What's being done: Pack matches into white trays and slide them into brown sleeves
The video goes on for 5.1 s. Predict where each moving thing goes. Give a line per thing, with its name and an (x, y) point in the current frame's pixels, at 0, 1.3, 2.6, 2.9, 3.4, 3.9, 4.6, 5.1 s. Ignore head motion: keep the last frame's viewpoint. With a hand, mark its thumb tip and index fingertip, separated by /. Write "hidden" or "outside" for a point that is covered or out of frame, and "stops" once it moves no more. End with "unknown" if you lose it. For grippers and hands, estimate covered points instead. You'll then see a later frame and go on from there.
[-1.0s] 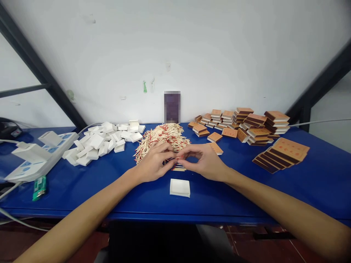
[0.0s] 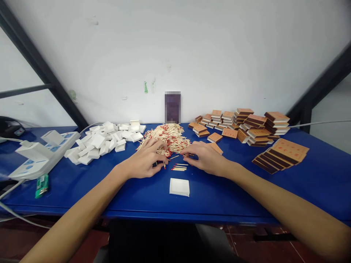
left hand: (163, 165)/(167, 166) (165, 151)/(167, 153) (176, 160)/(178, 162) (180, 158)/(180, 155) (179, 162)/(182, 163) (176, 171)/(182, 161) (175, 169)/(176, 168) (176, 169)/(177, 169)
right hand: (185, 158)/(180, 156) (190, 160)/(189, 162) (183, 161)/(183, 161) (185, 154)/(186, 155) (185, 157)/(183, 157) (181, 170)/(185, 165) (182, 169)/(180, 170) (182, 168)/(179, 170)

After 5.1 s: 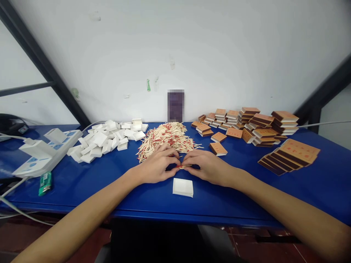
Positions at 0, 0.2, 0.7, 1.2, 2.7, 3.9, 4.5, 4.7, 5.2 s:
bunch of red-tipped matches: (184, 167) (184, 168) (184, 166) (185, 167) (183, 187) (184, 191) stops
left hand: (179, 169)/(180, 168) (179, 169)/(180, 168) (179, 168)/(180, 167) (179, 169)/(180, 167) (173, 168)/(175, 172) (187, 199)/(183, 181) (184, 184)/(181, 175) (166, 137)/(165, 139) (162, 155)/(163, 152)
right hand: (185, 168)/(181, 170) (184, 167)/(183, 170) (185, 168)/(182, 170) (186, 168)/(185, 171) (185, 180)/(183, 185) (195, 150)/(193, 152) (188, 154)/(185, 152) (185, 159)/(181, 158) (179, 156)/(175, 152)

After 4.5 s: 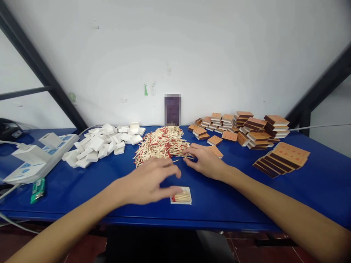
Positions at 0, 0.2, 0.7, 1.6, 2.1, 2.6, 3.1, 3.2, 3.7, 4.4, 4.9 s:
bunch of red-tipped matches: hidden hidden hidden hidden (167, 156) (182, 159) (184, 171) (184, 171) (183, 175) (182, 174) (179, 174)
left hand: (181, 189)/(178, 179) (163, 142)/(162, 143) (159, 159)/(160, 156) (161, 161)/(162, 158) (160, 158)/(162, 156) (173, 161)/(175, 157) (179, 174)/(182, 165) (178, 173)/(179, 167) (177, 167)/(177, 167) (181, 176)/(179, 175) (181, 175)/(177, 175)
right hand: (185, 158)/(182, 155) (182, 163)/(178, 162) (176, 160)/(172, 156) (169, 159)/(170, 160) (176, 158)/(175, 161) (191, 162)/(189, 163) (192, 173)/(189, 175) (193, 173)/(190, 175) (193, 175)/(191, 179) (193, 177)/(190, 178) (195, 185)/(197, 185)

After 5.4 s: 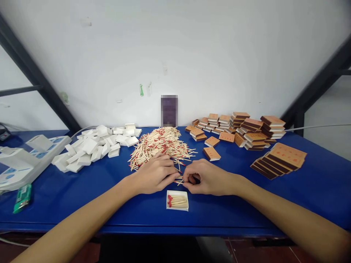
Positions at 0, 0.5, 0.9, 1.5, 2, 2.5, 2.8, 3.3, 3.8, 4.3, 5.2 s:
left hand: (179, 175)/(175, 178) (184, 186)/(178, 178) (181, 181)/(177, 178) (175, 176)/(175, 178) (174, 177)/(175, 179) (175, 174)/(175, 175) (174, 171)/(174, 171) (170, 175)/(174, 176) (174, 183)/(177, 183) (182, 197)/(178, 183) (168, 173)/(166, 169)
right hand: (187, 185)/(190, 187) (188, 183)/(189, 182) (192, 176)/(185, 180) (184, 173)/(184, 177) (184, 168)/(184, 164) (186, 168)/(182, 170) (190, 168)/(186, 169) (190, 170)/(189, 170) (190, 169)/(192, 172) (191, 170)/(192, 172) (190, 172)/(190, 173)

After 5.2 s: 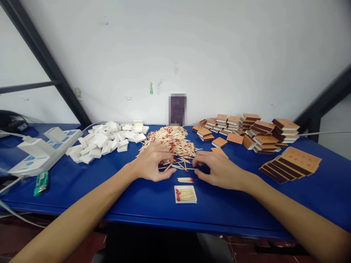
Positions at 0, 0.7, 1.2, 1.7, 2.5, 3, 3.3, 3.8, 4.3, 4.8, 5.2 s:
left hand: (176, 169)/(173, 166) (178, 169)/(178, 170) (180, 170)/(182, 167) (180, 170)/(181, 169) (180, 174)/(180, 174) (184, 174)/(182, 174) (184, 172)/(183, 174) (181, 166)/(181, 166) (180, 166)/(178, 165) (186, 180)/(181, 169) (184, 182)/(182, 172)
right hand: (197, 171)/(197, 171) (190, 165)/(190, 171) (190, 162)/(184, 165) (191, 163)/(185, 166) (187, 166)/(187, 167) (185, 163)/(183, 166) (192, 163)/(191, 166) (191, 169)/(187, 172) (194, 169)/(184, 174) (194, 174)/(188, 180) (197, 170)/(186, 173)

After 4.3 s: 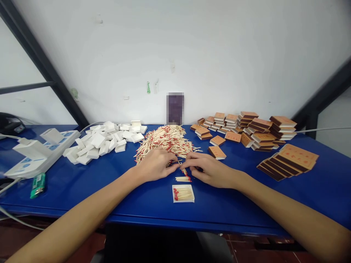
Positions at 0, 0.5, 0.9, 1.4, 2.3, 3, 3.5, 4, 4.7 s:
bunch of red-tipped matches: (183, 179) (184, 178) (183, 176) (186, 173) (184, 173) (184, 172) (185, 172) (184, 170) (184, 169)
left hand: (178, 165)/(176, 164) (184, 179)/(179, 168) (182, 181)/(180, 171) (181, 171)/(177, 169) (178, 164)/(179, 165) (177, 176)/(178, 172) (180, 175)/(180, 170) (181, 173)/(178, 172) (179, 170)/(177, 170)
right hand: (192, 168)/(182, 173) (191, 173)/(185, 180) (195, 169)/(184, 172) (191, 171)/(182, 171) (190, 174)/(184, 174) (186, 175)/(187, 173) (185, 174)/(187, 174) (183, 173)/(184, 173) (185, 170)/(182, 172)

